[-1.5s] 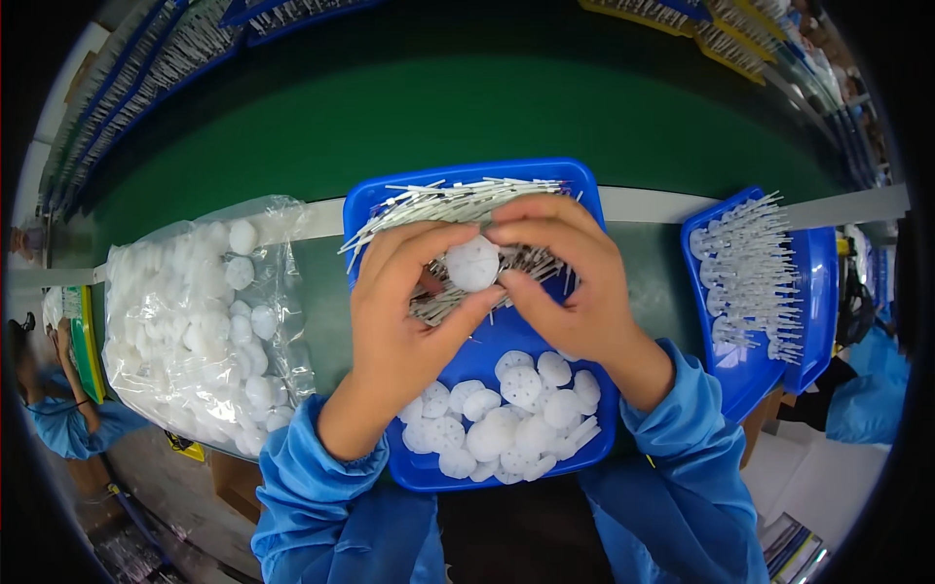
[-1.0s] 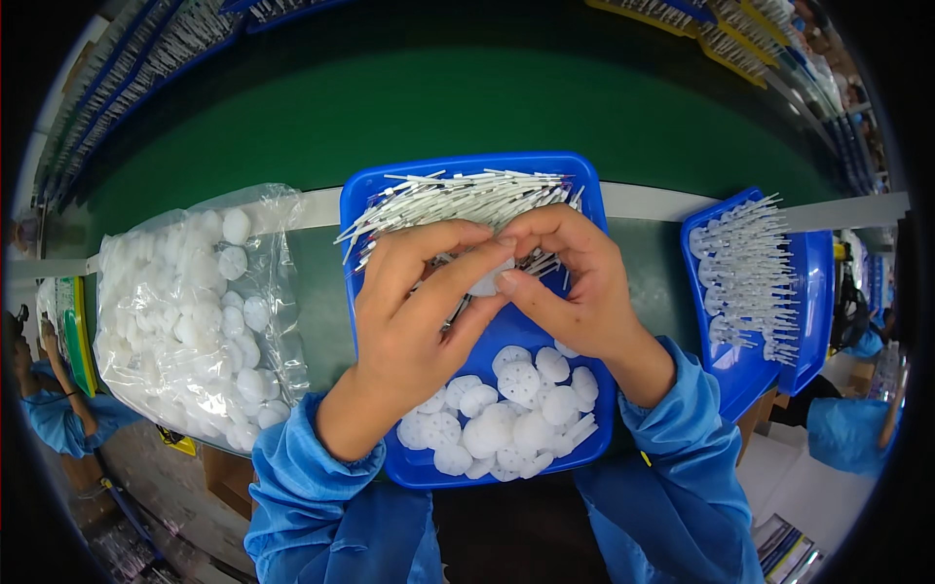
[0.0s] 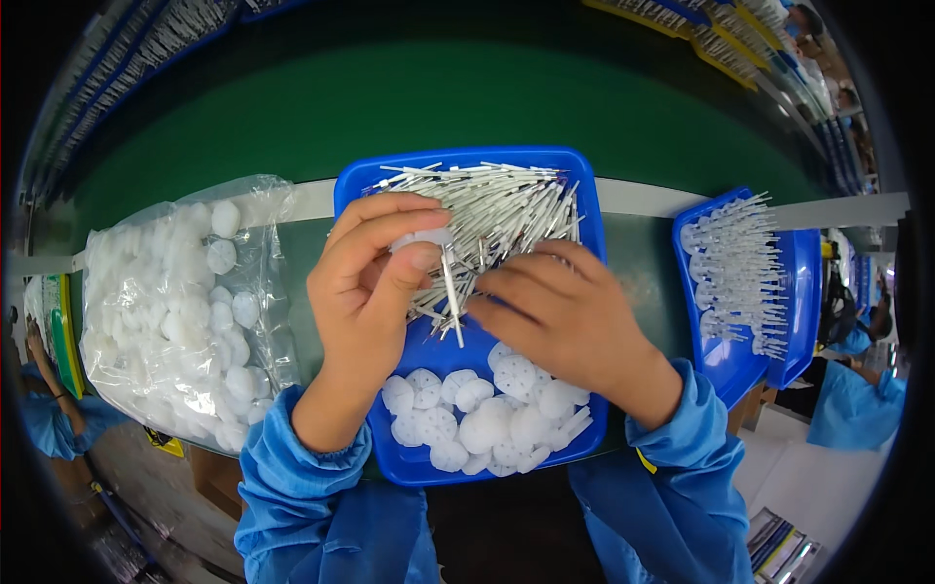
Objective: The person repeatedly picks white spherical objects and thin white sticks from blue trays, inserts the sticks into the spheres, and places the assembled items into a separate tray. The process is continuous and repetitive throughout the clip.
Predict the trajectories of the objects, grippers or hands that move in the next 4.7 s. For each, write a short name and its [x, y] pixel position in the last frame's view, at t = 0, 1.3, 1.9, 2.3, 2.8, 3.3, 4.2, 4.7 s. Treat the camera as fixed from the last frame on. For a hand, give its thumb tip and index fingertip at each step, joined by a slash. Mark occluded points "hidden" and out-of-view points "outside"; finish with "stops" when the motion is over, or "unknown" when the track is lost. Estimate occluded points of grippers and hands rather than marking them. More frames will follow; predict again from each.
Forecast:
white perforated plastic disc: [421, 239] [467, 251] [471, 265] [489, 275] [491, 264] [431, 240] [445, 237] [467, 251]
thin white stick: [451, 295] [488, 280] hidden hidden hidden [465, 306] [468, 291] [500, 298]
thin white stick: hidden [503, 246] [503, 266] [495, 275] [485, 287] [475, 300] [484, 275] hidden
left hand: [431, 252]/[437, 214] [458, 274]/[468, 226] [479, 288]/[480, 230] [477, 293]/[493, 243] [486, 298]/[513, 259] [436, 252]/[440, 216] [441, 255]/[449, 209] [457, 277]/[470, 226]
right hand: [510, 315]/[496, 307] [489, 254]/[500, 245] [497, 275]/[496, 234] [495, 283]/[501, 246] [516, 279]/[515, 248] [498, 278]/[517, 275] [499, 268]/[491, 247] [491, 256]/[506, 249]

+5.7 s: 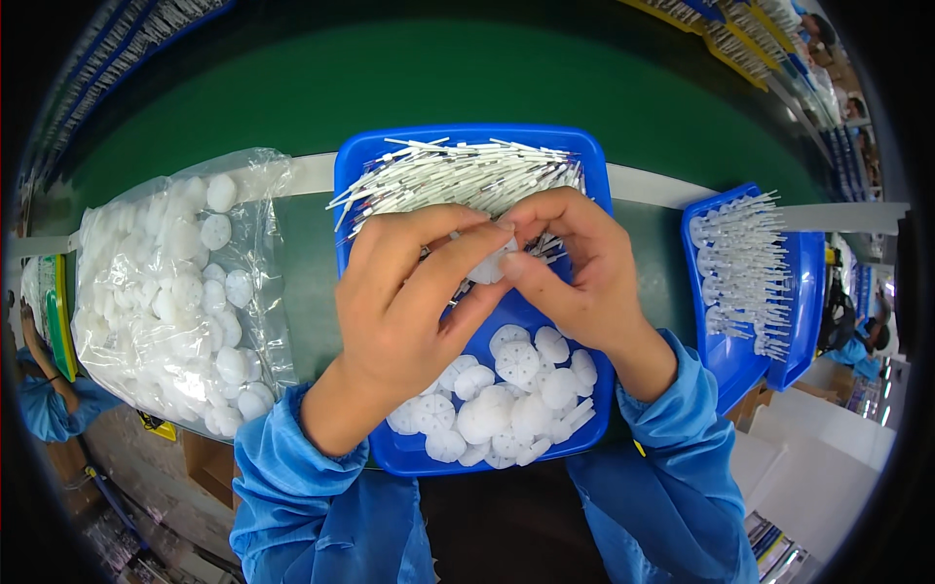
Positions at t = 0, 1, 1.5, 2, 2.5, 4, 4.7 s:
white perforated plastic disc: [491, 261] [471, 259] [389, 224] [437, 216] [449, 215] [488, 261] [498, 264]
thin white stick: hidden hidden hidden [450, 288] [470, 265] hidden hidden
thin white stick: hidden hidden hidden [466, 285] [483, 273] hidden hidden
thin white stick: hidden hidden hidden [483, 275] [488, 238] hidden hidden
left hand: [482, 282]/[495, 235] [463, 277]/[474, 229] [368, 210]/[381, 183] [425, 231]/[435, 188] [450, 237]/[454, 186] [491, 284]/[503, 223] [490, 283]/[514, 232]
right hand: [500, 263]/[504, 222] [537, 274]/[544, 266] [507, 267]/[512, 248] [491, 246]/[492, 226] [501, 247]/[502, 224] [504, 269]/[505, 221] [515, 276]/[510, 227]

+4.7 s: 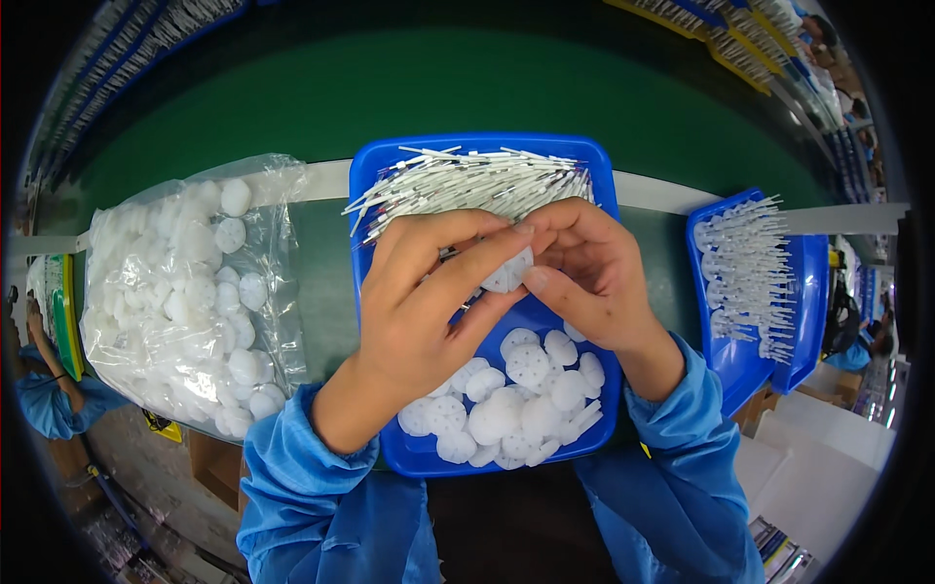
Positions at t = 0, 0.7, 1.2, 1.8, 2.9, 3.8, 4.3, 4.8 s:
white perforated plastic disc: [507, 269] [410, 241] [378, 187] [356, 200] [504, 191] [481, 218] [489, 236] [486, 244]
thin white stick: hidden hidden hidden hidden [523, 255] [496, 271] hidden hidden
thin white stick: hidden hidden hidden hidden [534, 247] [507, 266] hidden hidden
thin white stick: hidden hidden hidden hidden [592, 263] [523, 235] [508, 233] hidden
left hand: [499, 287]/[522, 237] [395, 252]/[408, 215] [360, 204]/[378, 150] [344, 199]/[342, 180] [484, 224]/[500, 181] [469, 244]/[485, 196] [475, 258]/[491, 215] [504, 276]/[492, 208]
right hand: [524, 280]/[518, 232] [509, 283]/[512, 272] [486, 258]/[499, 249] [499, 280]/[501, 266] [592, 241]/[593, 224] [512, 246]/[517, 232] [510, 250]/[518, 235] [538, 240]/[540, 201]

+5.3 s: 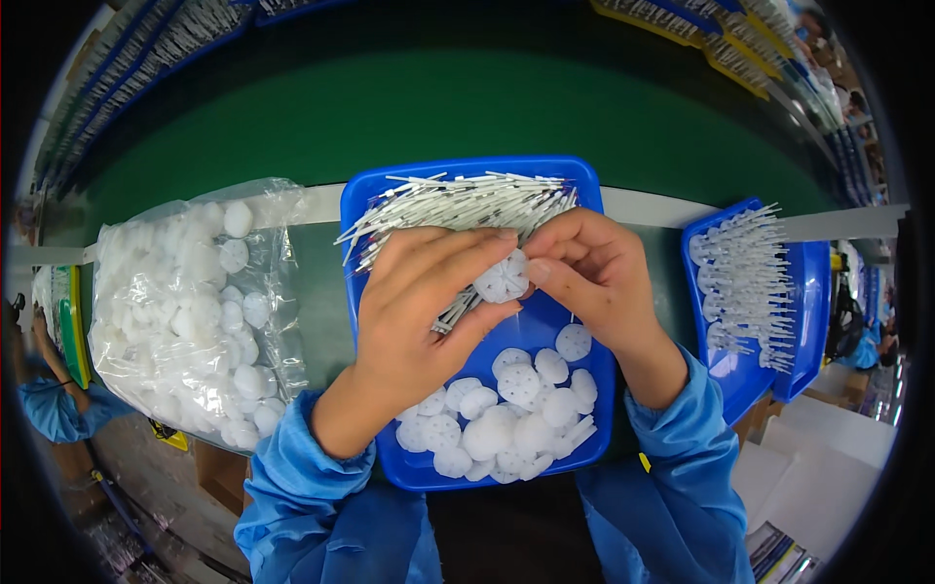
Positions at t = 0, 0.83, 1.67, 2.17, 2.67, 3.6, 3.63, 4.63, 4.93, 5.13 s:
white perforated plastic disc: [501, 276] [469, 292] [503, 325] [542, 323] [746, 352] hidden hidden hidden hidden hidden
thin white stick: hidden hidden hidden hidden hidden [544, 278] [548, 279] [571, 262] [534, 278] [534, 285]
left hand: [504, 307]/[508, 238] [436, 308]/[437, 243] [482, 328]/[485, 318] [444, 353]/[458, 317] [407, 333]/[420, 320] [497, 348]/[516, 329] [496, 348]/[518, 328] [477, 279]/[482, 251] [482, 282]/[486, 236] [476, 282]/[480, 229]
right hand: [527, 273]/[523, 249] [508, 330]/[513, 312] [524, 328]/[528, 317] [564, 343]/[574, 331] [747, 364]/[749, 367] [559, 287]/[552, 269] [560, 290]/[558, 274] [557, 265]/[542, 250] [518, 287]/[518, 259] [516, 288]/[521, 266]

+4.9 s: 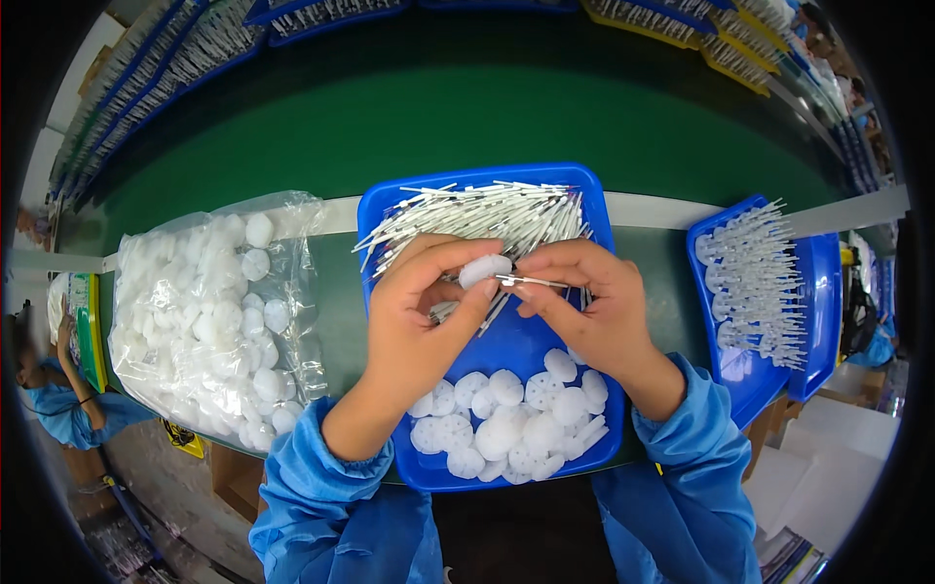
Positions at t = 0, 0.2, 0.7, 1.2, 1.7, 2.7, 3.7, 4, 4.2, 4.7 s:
white perforated plastic disc: [484, 272] [477, 268] [482, 268] [489, 281] [500, 293] [517, 310] [478, 275] [469, 267] [473, 268] [490, 281]
thin white stick: [538, 282] [537, 289] [521, 287] [518, 274] [536, 298] hidden [507, 327] [512, 309] [509, 297] hidden
left hand: [487, 287]/[490, 243] [482, 287]/[484, 237] [478, 285]/[489, 242] [485, 304]/[491, 253] [507, 326]/[498, 259] [510, 329]/[521, 287] [476, 284]/[481, 236] [467, 285]/[472, 242] [470, 288]/[478, 240] [476, 303]/[493, 259]
right hand: [522, 292]/[521, 265] [521, 292]/[525, 271] [516, 296]/[519, 277] [519, 285]/[530, 271] [519, 308]/[528, 283] [532, 312]/[533, 280] [519, 297]/[518, 276] [520, 298]/[520, 279] [516, 298]/[517, 281] [507, 289]/[522, 283]

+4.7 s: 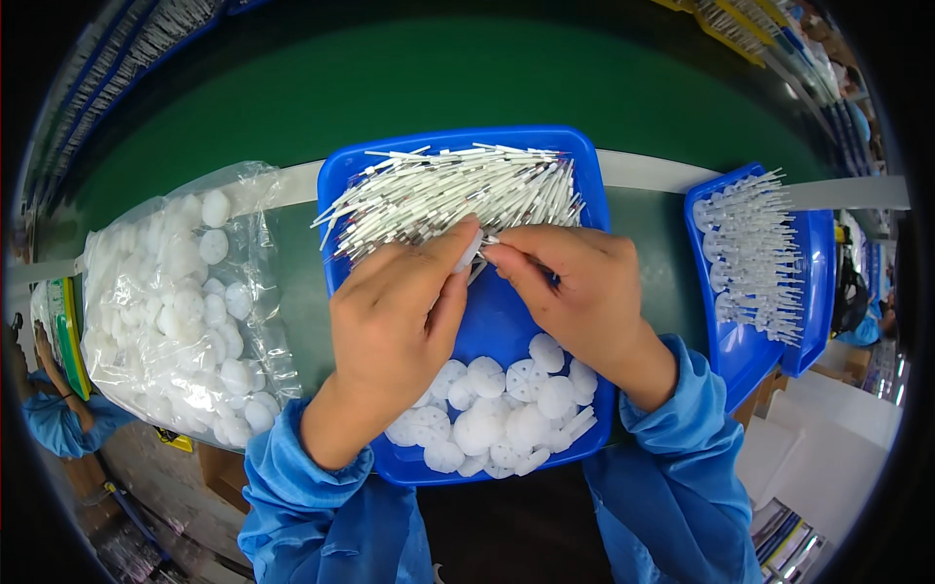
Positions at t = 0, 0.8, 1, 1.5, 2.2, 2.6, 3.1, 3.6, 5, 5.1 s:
white perforated plastic disc: [469, 250] [482, 272] [489, 276] [501, 285] [399, 227] [442, 237] [439, 224] [470, 248] [494, 273] [500, 276]
thin white stick: hidden hidden hidden hidden [418, 296] [468, 301] [471, 281] [489, 299] hidden hidden
thin white stick: [497, 242] hidden hidden hidden [427, 290] [487, 292] [489, 260] hidden hidden hidden
left hand: [454, 275]/[471, 225] [485, 299]/[486, 243] [489, 301]/[492, 247] [496, 310]/[503, 249] [389, 212]/[416, 205] [448, 248]/[452, 202] [438, 250]/[443, 195] [448, 270]/[471, 218] [486, 301]/[493, 244] [486, 303]/[497, 246]
right hand: [488, 258]/[505, 251] [499, 280]/[500, 235] [501, 284]/[501, 235] [515, 269]/[517, 246] [493, 288]/[483, 278] [509, 268]/[501, 242] [507, 262]/[500, 238] [492, 257]/[503, 247] [516, 283]/[513, 242] [517, 279]/[516, 245]

